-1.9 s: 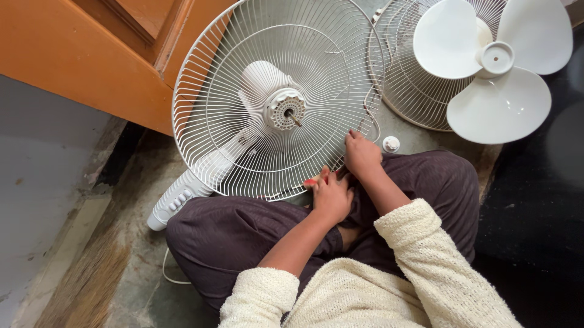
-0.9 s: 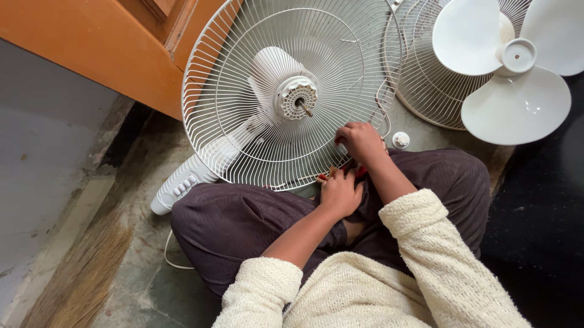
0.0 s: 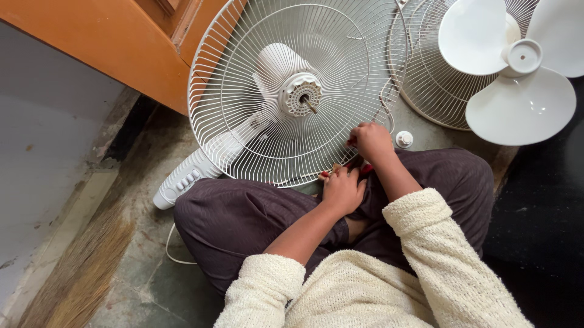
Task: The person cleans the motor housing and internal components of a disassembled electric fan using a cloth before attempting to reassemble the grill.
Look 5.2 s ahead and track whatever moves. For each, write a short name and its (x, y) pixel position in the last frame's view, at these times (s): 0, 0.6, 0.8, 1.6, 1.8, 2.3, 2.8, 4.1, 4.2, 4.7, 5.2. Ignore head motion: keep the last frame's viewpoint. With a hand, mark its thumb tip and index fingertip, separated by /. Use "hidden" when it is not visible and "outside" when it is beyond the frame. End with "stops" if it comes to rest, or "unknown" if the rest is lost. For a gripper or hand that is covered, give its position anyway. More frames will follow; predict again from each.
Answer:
white fan body with rear wire grill: (297, 93) (297, 93) (297, 93) (297, 93) (297, 93) (297, 93) (297, 93) (306, 91) (307, 90) (306, 79) (305, 81)
red patterned cloth: (363, 169) (361, 169) (361, 169) (359, 173) (357, 170) (358, 170) (347, 171) (347, 169) (344, 170) (344, 168) (334, 163)
left hand: (364, 182)/(355, 172) (363, 183)/(354, 171) (362, 183)/(353, 175) (361, 185)/(352, 172) (361, 184)/(351, 172) (362, 184)/(350, 170) (361, 184)/(347, 172) (218, 134)/(209, 134) (214, 129)/(209, 129) (218, 103)/(215, 83) (212, 109)/(210, 89)
right hand: (350, 141)/(353, 139) (342, 140)/(343, 139) (353, 149)/(350, 148) (354, 159)/(346, 161) (338, 149)/(336, 150) (345, 164)/(339, 165) (329, 154)/(325, 153) (322, 154)/(318, 150) (320, 153)/(317, 145) (310, 168)/(305, 162) (297, 163)/(289, 155)

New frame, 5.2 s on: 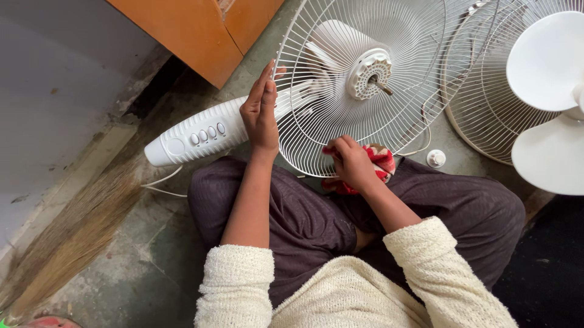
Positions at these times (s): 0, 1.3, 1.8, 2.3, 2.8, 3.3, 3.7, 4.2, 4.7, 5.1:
red patterned cloth: (372, 167) (366, 169) (370, 168) (365, 183) (455, 147) (447, 149) (453, 141) (378, 162) (375, 162) (379, 158)
left hand: (271, 84)/(271, 62) (272, 93)/(286, 70) (271, 96)/(291, 78) (270, 99)/(292, 84) (258, 99)/(285, 88) (260, 100)/(286, 90) (260, 100)/(285, 89) (259, 102)/(284, 91) stops
right hand: (333, 159)/(327, 148) (312, 165)/(309, 155) (312, 171)/(308, 160) (343, 138)/(341, 131) (549, 97)/(564, 91) (380, 166)/(383, 147) (369, 149)/(365, 146) (310, 181)/(305, 166) (313, 193)/(303, 164) (305, 178)/(305, 145)

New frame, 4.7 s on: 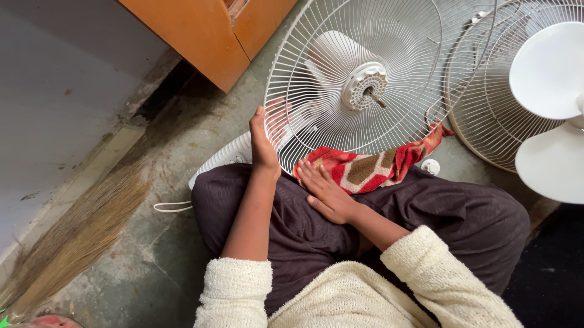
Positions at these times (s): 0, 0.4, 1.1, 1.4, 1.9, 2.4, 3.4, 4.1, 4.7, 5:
right hand: (307, 197)/(298, 168) (300, 182)/(302, 150) (301, 181)/(291, 164) (298, 166)/(297, 158) (299, 154)/(296, 146) (293, 168)/(292, 164) (301, 151)/(301, 149) (293, 169)/(287, 160) (297, 150)/(296, 147) (293, 149)/(293, 143)

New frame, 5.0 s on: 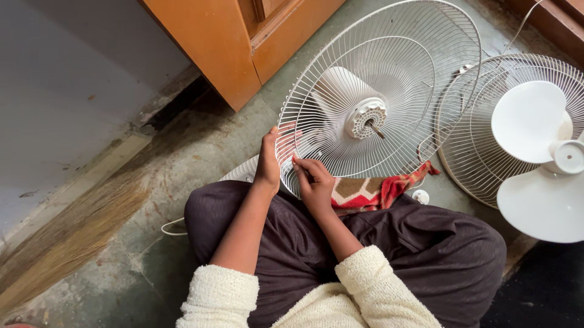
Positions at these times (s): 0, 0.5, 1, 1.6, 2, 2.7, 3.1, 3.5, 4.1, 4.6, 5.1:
red patterned cloth: (371, 192) (368, 194) (363, 195) (357, 195) (354, 195) (347, 191) (339, 189) (331, 189) (337, 192) (342, 193) (342, 190)
right hand: (297, 164)/(298, 158) (292, 170)/(289, 163) (285, 178)/(283, 173) (288, 155)/(288, 151) (280, 167)/(279, 162) (285, 149)/(288, 144) (277, 173)/(279, 149) (275, 193)/(280, 160) (275, 179)/(285, 147) (281, 174)/(279, 150) (295, 158)/(294, 147)

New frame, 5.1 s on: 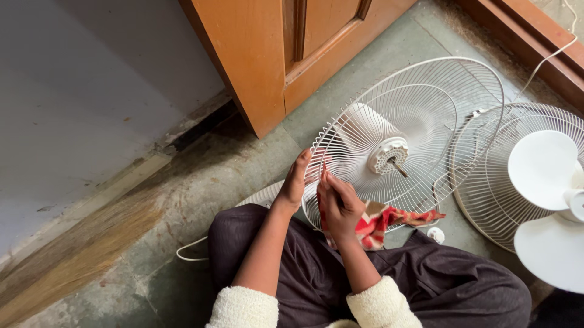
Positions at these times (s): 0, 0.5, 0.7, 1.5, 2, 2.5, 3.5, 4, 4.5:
left hand: (305, 153)/(323, 152) (303, 152)/(323, 158) (303, 152)/(321, 161) (297, 156)/(319, 156) (297, 155)/(320, 157) (292, 153)/(317, 153) (293, 153)/(317, 139) (293, 156)/(320, 137) (298, 157)/(319, 137)
right hand: (326, 187)/(326, 176) (314, 194)/(308, 176) (317, 194)/(313, 170) (310, 193)/(310, 168) (307, 195)/(302, 172) (317, 181)/(316, 163) (308, 178)/(309, 159) (307, 182)/(306, 165) (320, 175)/(322, 153)

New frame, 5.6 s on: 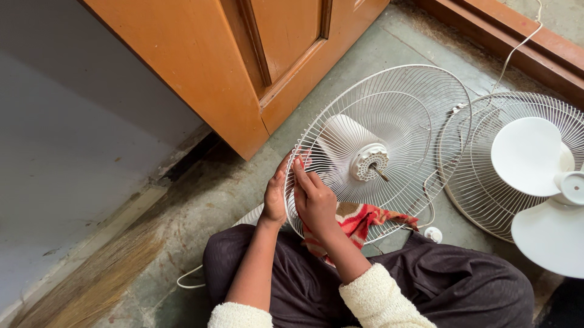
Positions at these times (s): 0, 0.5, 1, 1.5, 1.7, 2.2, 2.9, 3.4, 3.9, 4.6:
red patterned cloth: (354, 224) (353, 226) (352, 223) (351, 223) (343, 221) (346, 220) (329, 220) (351, 224) (331, 222) (333, 219)
left hand: (281, 173)/(296, 151) (282, 172)/(299, 151) (282, 172)/(296, 150) (283, 171)/(298, 150) (284, 169)/(297, 149) (286, 173)/(300, 145) (292, 148)/(300, 129) (297, 148)/(306, 129) stops
right hand: (296, 183)/(296, 160) (306, 182)/(306, 161) (295, 177)/(294, 158) (309, 175)/(307, 153) (315, 172)/(313, 148) (302, 169)/(300, 147) (325, 154)/(325, 136) (304, 160)/(305, 142) (324, 164)/(323, 142) (313, 153)/(318, 131)

